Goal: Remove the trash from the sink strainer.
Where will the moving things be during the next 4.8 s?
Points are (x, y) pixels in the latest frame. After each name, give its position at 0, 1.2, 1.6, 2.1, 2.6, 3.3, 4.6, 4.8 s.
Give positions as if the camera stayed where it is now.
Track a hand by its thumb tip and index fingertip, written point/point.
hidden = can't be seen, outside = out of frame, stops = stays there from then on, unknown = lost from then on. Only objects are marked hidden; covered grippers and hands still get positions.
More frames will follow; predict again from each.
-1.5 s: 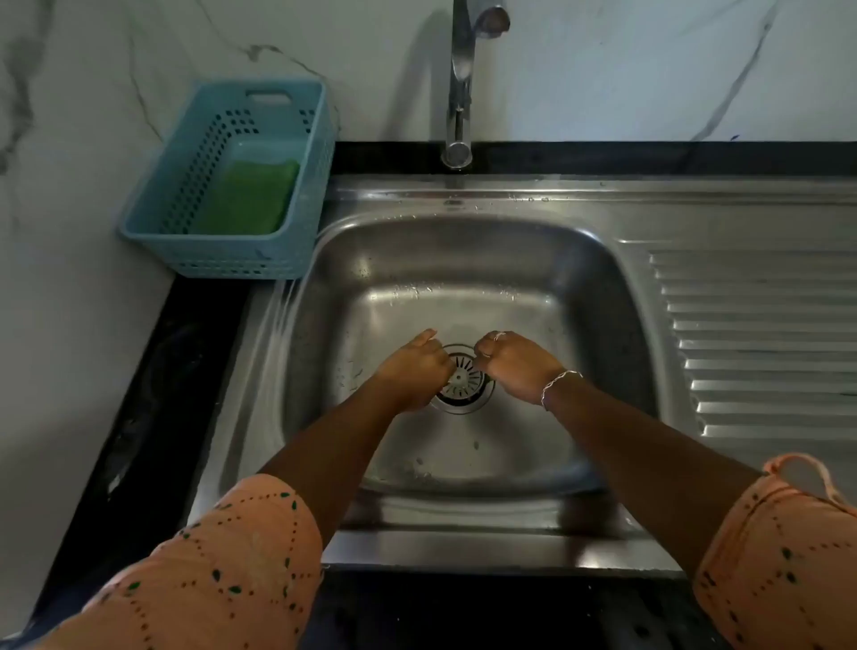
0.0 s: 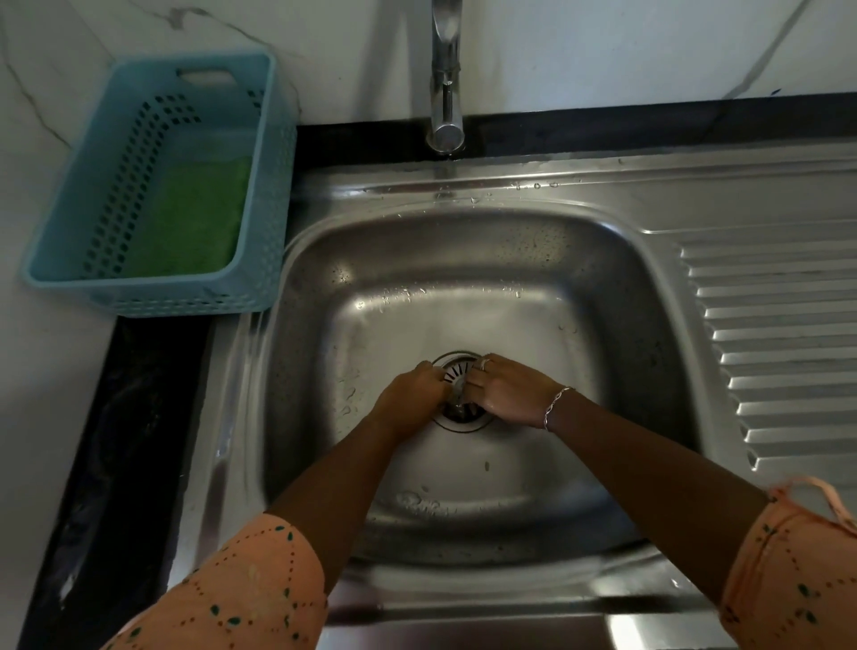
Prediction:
round metal sink strainer: (461, 389) (622, 329) (772, 305) (767, 299) (756, 302) stops
left hand: (439, 393)/(442, 387) (586, 330)/(587, 322) (719, 312)/(726, 311) (718, 287)/(712, 291) (717, 296)/(704, 288) (586, 325)/(572, 276) (436, 379)/(439, 367) (431, 371)/(437, 364)
right hand: (495, 412)/(487, 407) (649, 298)/(634, 291) (777, 256)/(756, 251) (760, 249)/(745, 251) (737, 250)/(727, 254) (656, 289)/(645, 241) (483, 388)/(471, 374) (481, 389)/(472, 376)

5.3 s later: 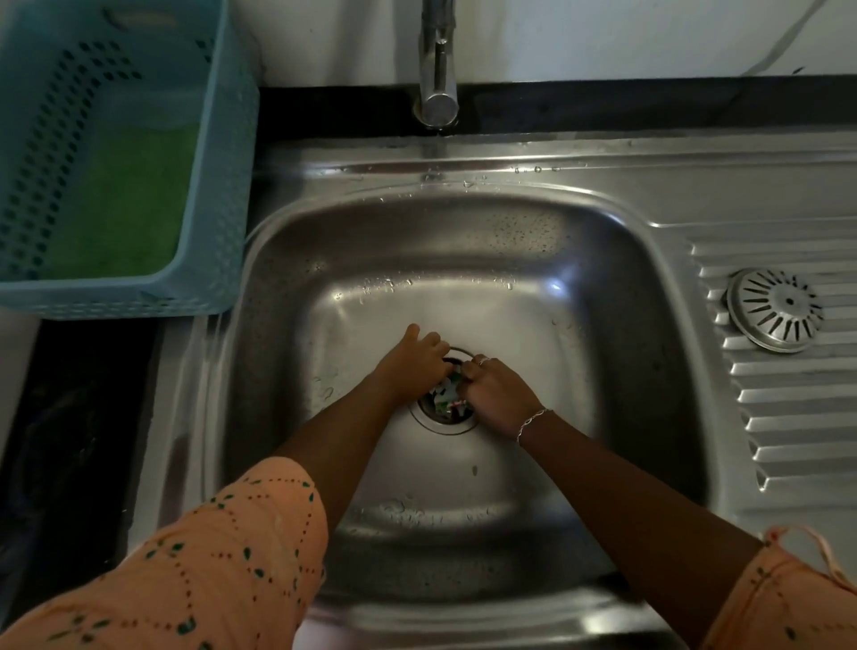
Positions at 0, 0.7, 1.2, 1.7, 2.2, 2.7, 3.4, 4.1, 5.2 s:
bunch of green and white wrapper scraps: (449, 393) (450, 394) (454, 400) (452, 399) (456, 388) (457, 396) (360, 524) outside outside
left hand: (434, 363)/(443, 357) (436, 371)/(441, 363) (436, 374)/(436, 366) (429, 380)/(429, 379) (434, 385)/(432, 384) (442, 386)/(436, 385) (343, 482)/(332, 510) outside outside
right hand: (473, 389)/(465, 378) (493, 419)/(480, 398) (495, 426)/(491, 418) (487, 415)/(486, 405) (489, 407)/(488, 399) (488, 423)/(481, 405) (400, 474)/(410, 484) outside outside

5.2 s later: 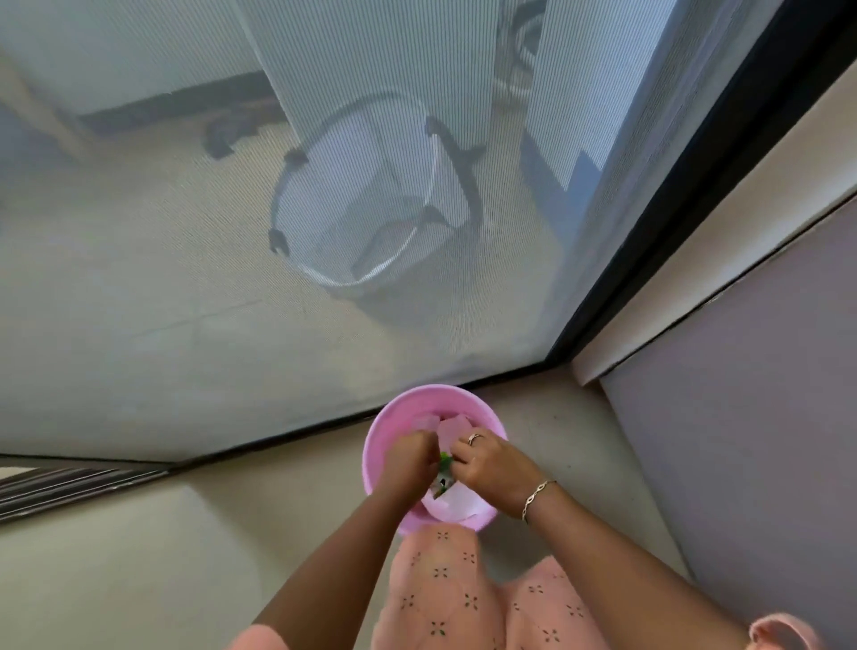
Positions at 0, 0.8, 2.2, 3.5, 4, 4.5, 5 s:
left hand: (431, 455)/(432, 454) (446, 455)/(434, 376) unknown
right hand: (484, 492)/(478, 488) (497, 440)/(474, 401) unknown

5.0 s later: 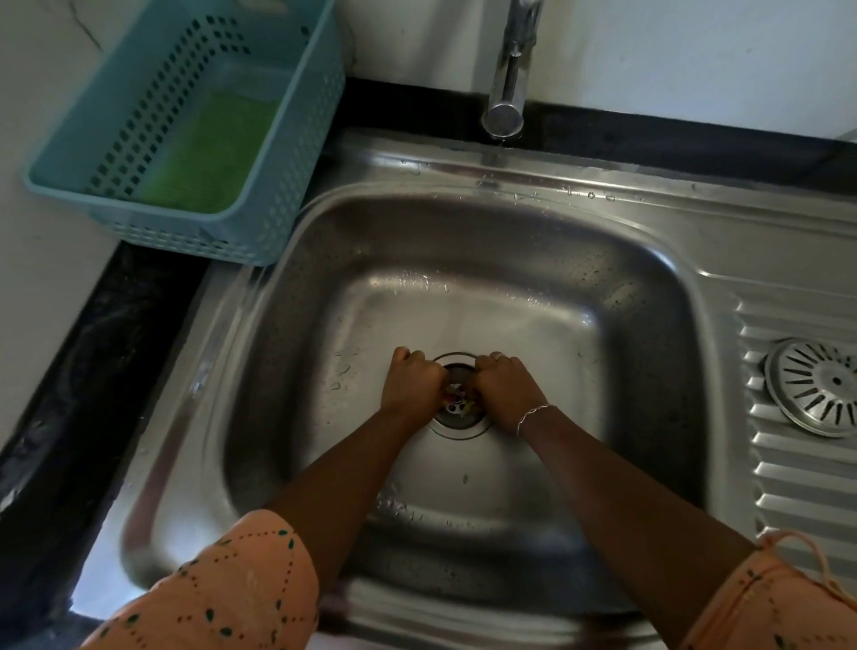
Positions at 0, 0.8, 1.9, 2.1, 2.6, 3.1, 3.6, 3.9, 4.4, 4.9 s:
small pink and orange wrapper scrap: (449, 397) (406, 384) outside outside outside outside outside outside outside hidden
small yellow and green wrapper scrap: (471, 402) (459, 360) outside outside outside outside outside outside outside hidden
left hand: (443, 380)/(438, 380) (412, 382)/(391, 374) outside outside outside outside outside outside outside outside
right hand: (480, 381)/(467, 375) (472, 360)/(473, 358) outside outside outside outside outside outside outside outside

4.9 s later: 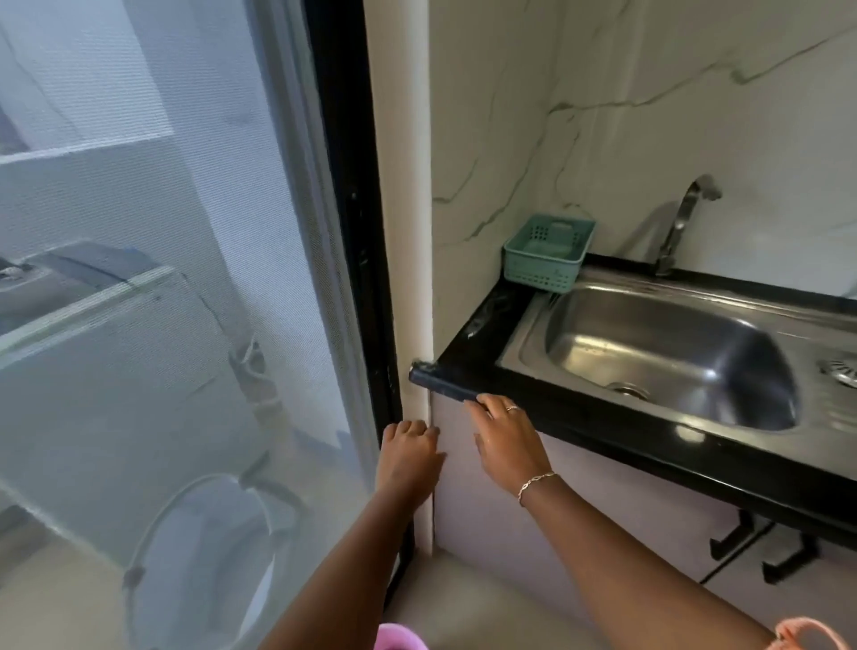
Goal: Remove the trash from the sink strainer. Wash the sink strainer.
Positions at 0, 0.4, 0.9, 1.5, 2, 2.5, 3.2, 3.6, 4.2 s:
round metal sink strainer: (844, 374) (844, 374) (844, 374) (844, 374) (844, 374) (844, 374) (855, 376) (849, 371) (775, 326)
left hand: (451, 441)/(442, 418) (542, 382)/(535, 361) (642, 338)/(632, 326) (664, 315)/(659, 306) (668, 275)/(658, 271) (697, 321)/(683, 318) (834, 312)/(821, 343) (831, 310)/(821, 344) (745, 298)/(744, 308)
right hand: (479, 427)/(470, 396) (565, 379)/(554, 351) (658, 340)/(648, 322) (694, 318)/(685, 308) (694, 313)/(688, 304) (760, 337)/(754, 325) outside outside (801, 318)/(789, 315)

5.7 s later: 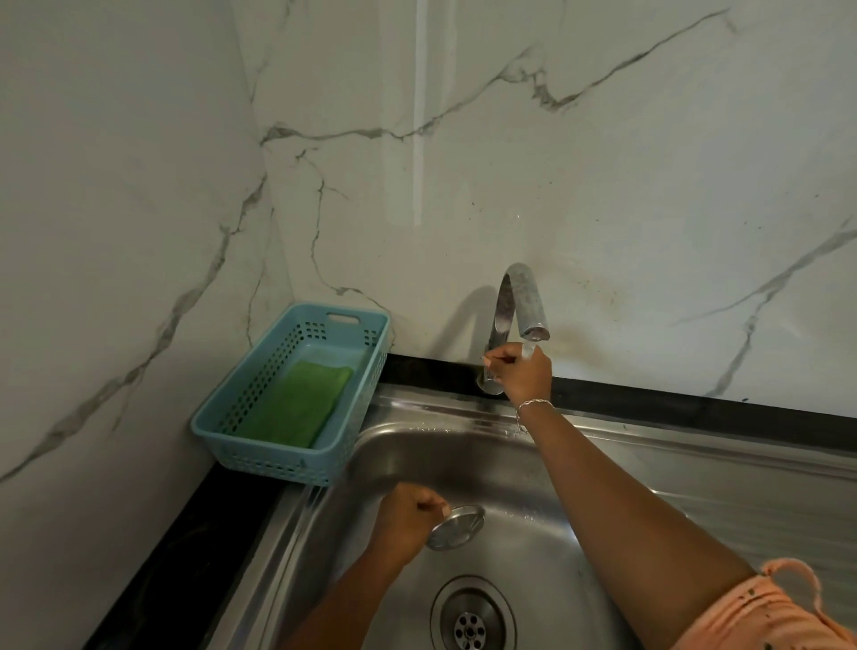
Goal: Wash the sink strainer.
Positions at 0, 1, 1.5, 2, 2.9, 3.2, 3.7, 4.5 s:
round metal sink strainer: (455, 527) (502, 498) (485, 504) (497, 506) (510, 512) (488, 510) (492, 514) (478, 512)
left hand: (442, 508)/(447, 510) (504, 470)/(498, 470) (461, 487)/(469, 488) (482, 484)/(487, 487) (491, 531)/(496, 521) (460, 565)/(482, 552) (487, 504)/(490, 513) (468, 493)/(472, 499)
right hand: (488, 359)/(487, 357) (551, 483)/(540, 480) (527, 476)/(516, 473) (518, 480)/(506, 473) (511, 488)/(504, 484) (499, 491)/(488, 482) (508, 491)/(498, 482) (519, 494)/(510, 489)

